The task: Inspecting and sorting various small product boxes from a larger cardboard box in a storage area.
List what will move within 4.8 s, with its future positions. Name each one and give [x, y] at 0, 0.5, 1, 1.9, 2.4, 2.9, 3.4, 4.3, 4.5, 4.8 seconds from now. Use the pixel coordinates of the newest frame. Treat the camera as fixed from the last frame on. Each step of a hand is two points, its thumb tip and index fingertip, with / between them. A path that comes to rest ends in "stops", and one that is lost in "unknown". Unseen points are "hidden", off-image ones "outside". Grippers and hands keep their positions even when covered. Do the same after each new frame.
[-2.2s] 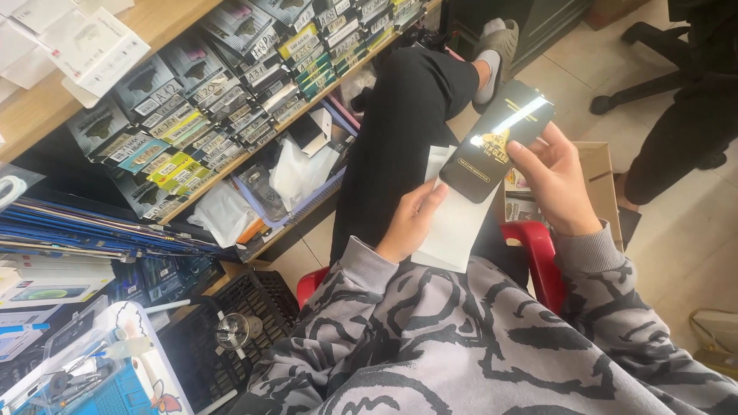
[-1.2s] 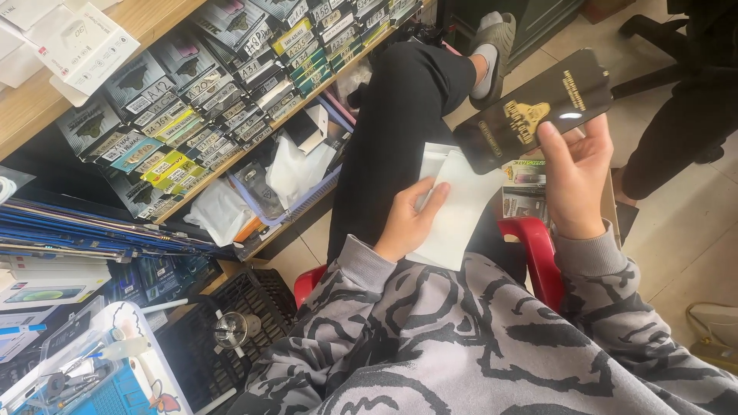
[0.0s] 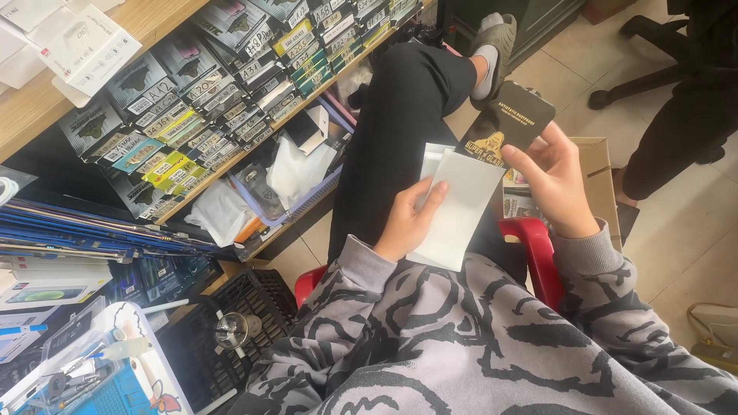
black screen protector with gold print: [492, 143] [480, 160] hidden hidden hidden hidden hidden hidden hidden hidden
white protective sleeve: [455, 212] [457, 213] [455, 209] [591, 189] hidden hidden hidden hidden hidden hidden
stack of white sleeves: [438, 207] [440, 208] [441, 205] [453, 203] [457, 203] [450, 205] [441, 204] stops
left hand: [449, 187]/[462, 186] [452, 191]/[464, 186] [445, 181]/[461, 191] [443, 182]/[467, 181] [444, 182]/[470, 180] [445, 193]/[464, 181] [453, 196]/[452, 168] [466, 203]/[462, 199] stops
right hand: [502, 148]/[511, 118] [501, 150]/[517, 95] [473, 186]/[470, 164] [610, 194]/[614, 189] [553, 239]/[554, 243] [551, 195]/[551, 194] [482, 167]/[481, 156] [491, 150]/[480, 160] [482, 158]/[477, 166] [516, 135]/[508, 144]

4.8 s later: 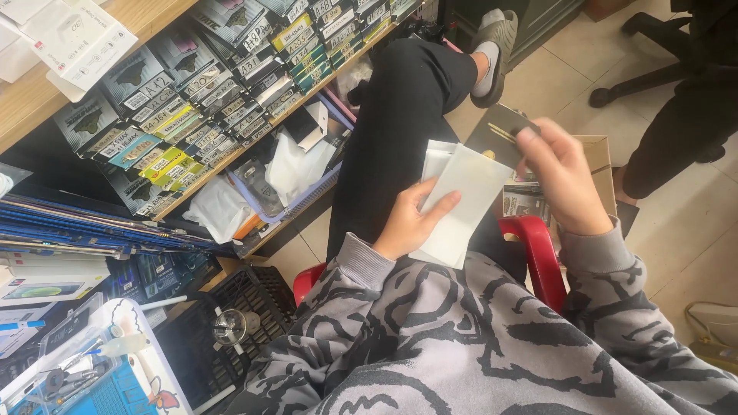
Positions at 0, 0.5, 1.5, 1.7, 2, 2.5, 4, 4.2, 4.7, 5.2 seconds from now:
black screen protector with gold print: [492, 152] [540, 120] [486, 141] [486, 147] [486, 140] [490, 147] [478, 143] [478, 136] [478, 137] [483, 142]
white protective sleeve: [462, 206] [460, 206] [448, 218] stops
left hand: [466, 197]/[466, 200] [451, 191]/[460, 181] [448, 179]/[456, 194] [453, 182]/[458, 197] [448, 180]/[457, 188] [453, 185]/[459, 195] [445, 180]/[455, 188] [442, 177]/[452, 188] [442, 177]/[451, 194] [449, 181]/[458, 191]
right hand: [519, 132]/[511, 141] [572, 113]/[587, 144] [499, 158]/[472, 135] [524, 130]/[521, 85] [470, 193]/[440, 174] [501, 152]/[496, 107] [503, 154]/[496, 107] [483, 187]/[457, 158] [498, 165]/[473, 142] [468, 198]/[448, 162]

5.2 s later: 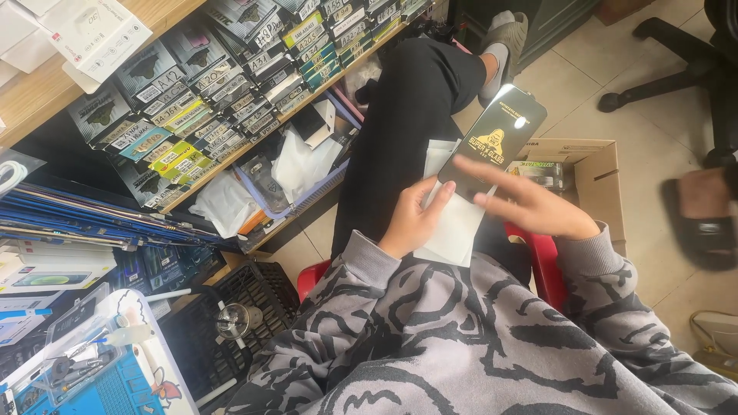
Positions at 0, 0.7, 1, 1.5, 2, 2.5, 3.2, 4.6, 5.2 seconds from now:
black screen protector with gold print: [492, 143] [495, 149] [495, 151] [497, 144] [501, 156] [552, 114] [519, 135] [497, 154] hidden
white protective sleeve: [455, 219] [458, 221] [457, 221] [457, 218] [459, 228] [463, 223] [462, 223] [465, 211] [464, 206]
left hand: [458, 182]/[466, 191] [460, 185]/[466, 195] [458, 187]/[464, 194] [460, 183]/[464, 195] [455, 183]/[468, 189] [458, 192]/[466, 187] [456, 191]/[465, 187] [471, 191]/[467, 213] [469, 185]/[468, 207]
right hand: [475, 199]/[456, 163] [495, 169]/[491, 121] [472, 203]/[446, 180] [521, 141]/[548, 91] [508, 152]/[504, 136] [564, 126]/[564, 110] [529, 143]/[529, 122] [505, 155]/[540, 86] [488, 175]/[484, 144]

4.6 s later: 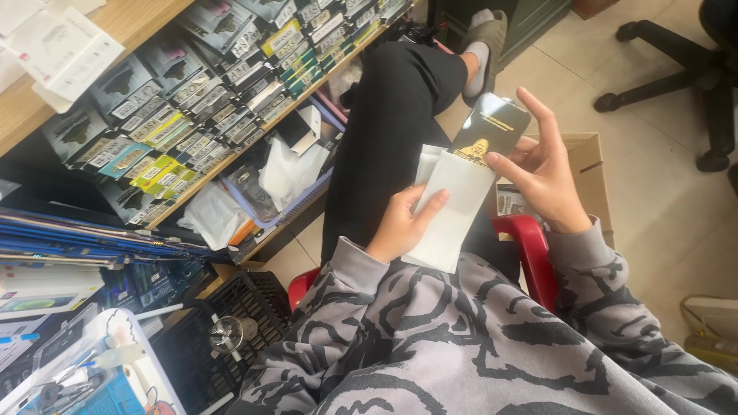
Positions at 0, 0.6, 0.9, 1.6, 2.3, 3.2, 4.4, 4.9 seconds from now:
white protective sleeve: [450, 212] [449, 208] [452, 205] [553, 209] hidden hidden hidden hidden
stack of white sleeves: [435, 206] [436, 205] [439, 203] [447, 203] [445, 204] [412, 201] [398, 214] [399, 219]
left hand: [453, 192]/[451, 213] [451, 186]/[452, 208] [434, 184]/[449, 197] [439, 184]/[463, 184] [438, 190]/[461, 184] [398, 187]/[407, 168] [402, 217]/[400, 239] [408, 229]/[397, 242]
right hand: [486, 154]/[516, 84] [470, 175]/[465, 144] [477, 173]/[476, 147] [574, 208]/[575, 206] [533, 227]/[537, 235] [456, 161]/[454, 149] [428, 153]/[415, 161] [413, 176]/[412, 179]

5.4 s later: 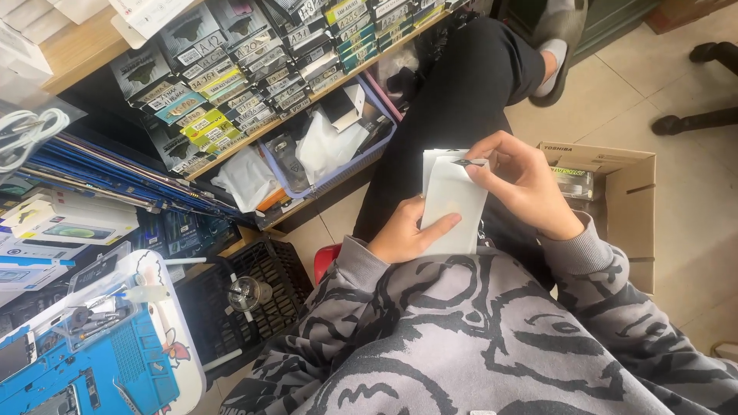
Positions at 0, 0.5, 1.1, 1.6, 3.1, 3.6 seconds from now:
black screen protector with gold print: hidden [485, 147] [534, 115] [483, 151] [463, 142] [466, 145]
left hand: [460, 219]/[453, 221] [462, 217]/[457, 222] [453, 217]/[461, 205] [453, 211]/[444, 232] [438, 195]/[442, 212] [440, 201]/[442, 216]
right hand: [468, 168]/[467, 157] [504, 130]/[502, 128] [578, 103]/[587, 116] [510, 129]/[509, 128] [472, 192]/[439, 166] [500, 150]/[503, 96]

